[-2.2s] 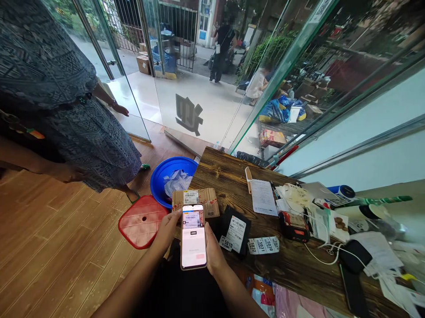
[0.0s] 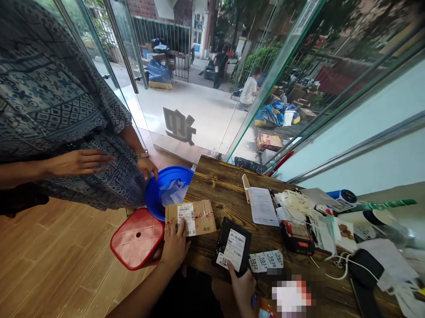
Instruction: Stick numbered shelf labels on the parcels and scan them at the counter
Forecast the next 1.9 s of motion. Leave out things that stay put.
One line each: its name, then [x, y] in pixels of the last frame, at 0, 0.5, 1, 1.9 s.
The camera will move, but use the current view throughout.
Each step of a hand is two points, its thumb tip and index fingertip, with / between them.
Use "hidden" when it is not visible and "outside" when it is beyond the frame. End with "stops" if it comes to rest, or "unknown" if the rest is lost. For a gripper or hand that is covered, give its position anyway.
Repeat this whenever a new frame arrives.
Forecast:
left hand: [186, 238]/[187, 222] [187, 238]/[188, 220] [191, 239]/[187, 220] [192, 245]/[191, 220]

